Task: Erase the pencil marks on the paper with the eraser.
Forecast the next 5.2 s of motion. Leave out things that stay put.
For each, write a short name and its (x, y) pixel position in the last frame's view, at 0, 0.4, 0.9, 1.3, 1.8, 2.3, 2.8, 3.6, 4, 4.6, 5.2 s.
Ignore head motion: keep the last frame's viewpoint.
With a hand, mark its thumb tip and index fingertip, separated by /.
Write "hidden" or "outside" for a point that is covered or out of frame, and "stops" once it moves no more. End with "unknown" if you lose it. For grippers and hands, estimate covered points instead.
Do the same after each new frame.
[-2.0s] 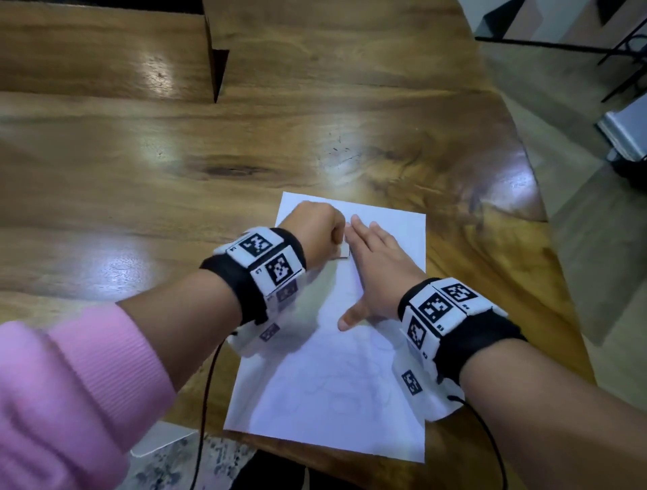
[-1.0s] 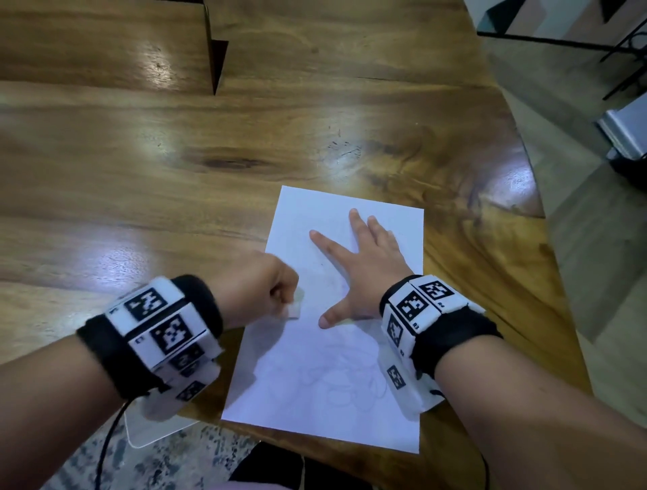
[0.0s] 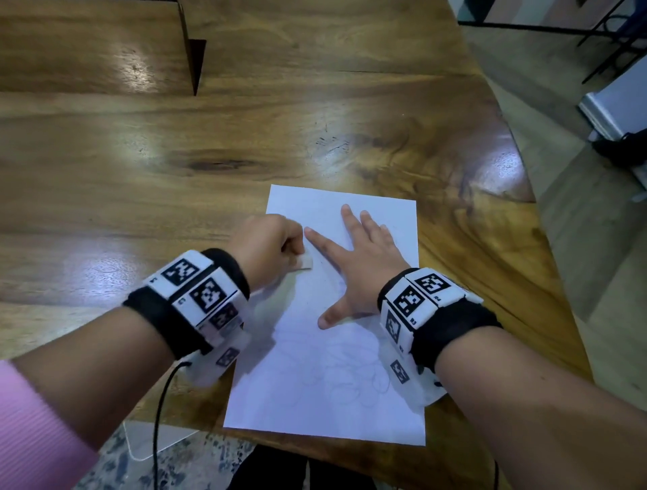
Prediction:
small white eraser: (303, 262) (306, 260) (296, 302) (322, 301) (333, 306) (345, 279) (349, 274) (345, 263) (335, 262) (354, 322) (356, 295)
left hand: (309, 260)/(300, 257) (305, 255)/(304, 255) (289, 295)/(291, 299) (320, 294)/(317, 299) (330, 294)/(330, 295) (340, 269)/(341, 270) (343, 267)/(345, 271) (339, 250)/(343, 250) (331, 254)/(332, 251) (344, 310)/(345, 317) (351, 287)/(351, 285)
right hand: (317, 325)/(305, 225) (318, 324)/(306, 225) (353, 335)/(347, 233) (349, 336)/(346, 234) (350, 336)/(347, 234) (350, 335)/(346, 234) (350, 337)/(348, 234) (350, 335)/(354, 229) (350, 335)/(354, 229) (351, 336)/(355, 229) (379, 340)/(390, 239)

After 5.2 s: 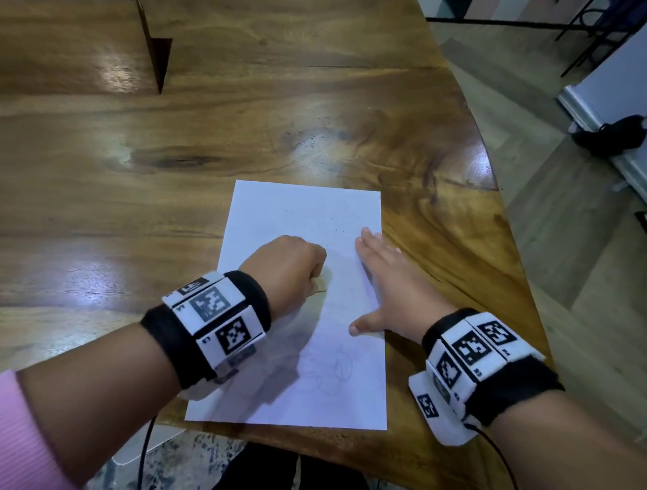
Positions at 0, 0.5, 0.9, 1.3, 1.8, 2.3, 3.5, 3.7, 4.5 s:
small white eraser: (318, 285) (328, 315) (329, 319) (339, 301) (356, 243) (354, 307) (360, 334) (359, 281) (338, 303)
left hand: (313, 278)/(313, 276) (326, 308)/(320, 314) (324, 307)/(324, 314) (336, 295)/(335, 301) (353, 235)/(356, 235) (349, 291)/(353, 299) (352, 323)/(352, 332) (359, 273)/(360, 272) (333, 295)/(333, 299)
right hand: (342, 329)/(354, 230) (343, 332)/(356, 234) (345, 333)/(356, 234) (345, 332)/(357, 232) (348, 334)/(364, 235) (349, 343)/(362, 234) (356, 362)/(365, 236) stops

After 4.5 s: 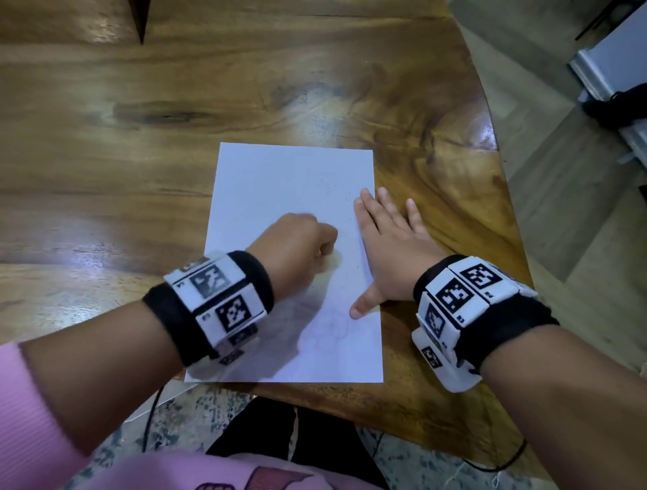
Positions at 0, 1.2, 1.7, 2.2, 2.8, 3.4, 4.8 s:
small white eraser: (329, 262) (335, 294) (311, 315) (311, 272) (306, 248) (295, 278) (289, 282)
left hand: (324, 254)/(324, 258) (324, 287)/(323, 293) (303, 304)/(305, 310) (304, 263)/(310, 265) (299, 241)/(300, 245) (286, 277)/(288, 280) (284, 276)/(277, 282)
right hand: (345, 319)/(359, 197) (343, 321)/(359, 197) (343, 321)/(359, 197) (344, 320)/(359, 196) (342, 317)/(357, 195) (313, 330)/(326, 208) (313, 329)/(317, 207)

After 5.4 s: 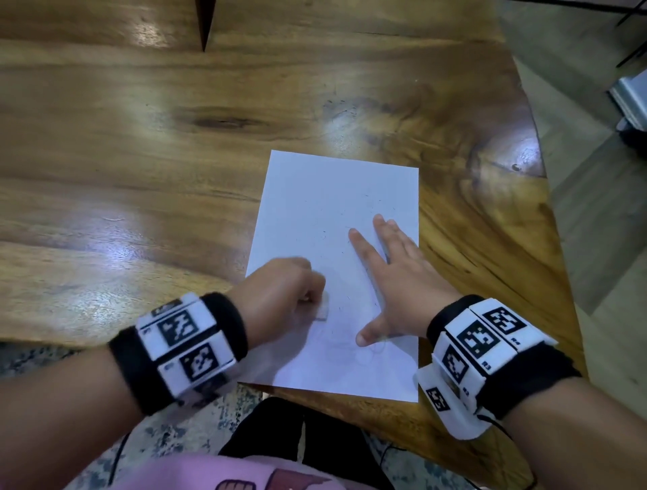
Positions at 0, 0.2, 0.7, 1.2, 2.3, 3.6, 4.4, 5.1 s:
small white eraser: (318, 309) (317, 263) (316, 263) (301, 323) (309, 256) (320, 220) (299, 250) (279, 278)
white sheet of paper: (336, 268) (336, 268) (336, 268) (334, 267) (334, 267) (346, 257) stops
left hand: (310, 304)/(309, 307) (310, 260)/(312, 264) (315, 254)/(309, 256) (297, 325)/(289, 328) (304, 248)/(305, 251) (317, 214)/(319, 211) (298, 244)/(296, 241) (276, 274)/(269, 279)
right hand: (353, 341)/(352, 224) (352, 341)/(351, 224) (346, 337)/(353, 222) (300, 336)/(325, 220) (299, 333)/(321, 219) (306, 314)/(335, 208) (306, 315)/(320, 213) (306, 315)/(320, 214)

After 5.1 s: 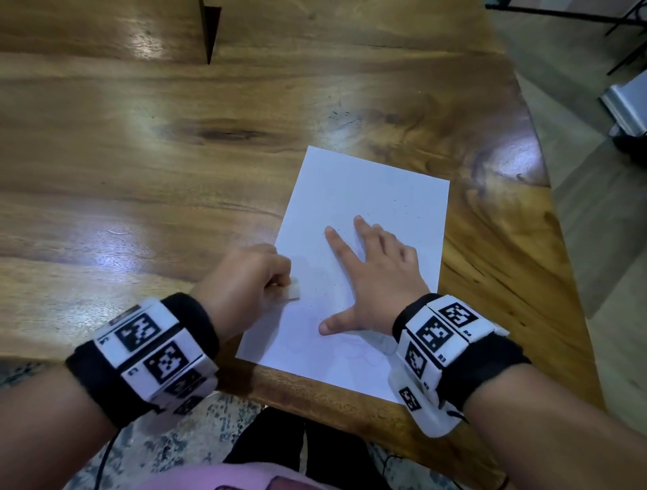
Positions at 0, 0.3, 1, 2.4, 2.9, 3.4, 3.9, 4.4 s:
small white eraser: (289, 291) (291, 290) (295, 280) (302, 340) (316, 302) (292, 329) (282, 346) (321, 301)
left hand: (286, 286)/(280, 292) (290, 284)/(284, 286) (296, 274)/(287, 276) (301, 337)/(291, 342) (309, 298)/(305, 301) (297, 332)/(276, 332) (279, 344)/(270, 343) (326, 296)/(316, 293)
right hand: (317, 328)/(328, 225) (332, 315)/(301, 235) (338, 314)/(304, 227) stops

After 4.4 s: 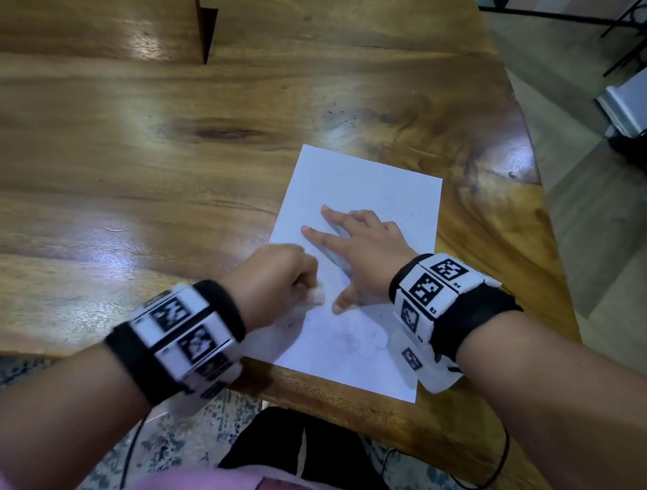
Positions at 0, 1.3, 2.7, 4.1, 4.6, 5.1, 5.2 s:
small white eraser: (314, 296) (320, 332) (354, 345) (382, 364) (386, 304) (368, 341) (358, 361)
left hand: (320, 291)/(309, 288) (316, 331)/(305, 332) (333, 340)/(336, 348) (373, 352)/(373, 362) (384, 297)/(382, 301) (355, 337)/(357, 344) (345, 356)/(345, 365)
right hand: (332, 305)/(300, 225) (368, 279)/(327, 218) (375, 283)/(353, 213) (401, 302)/(381, 231) stops

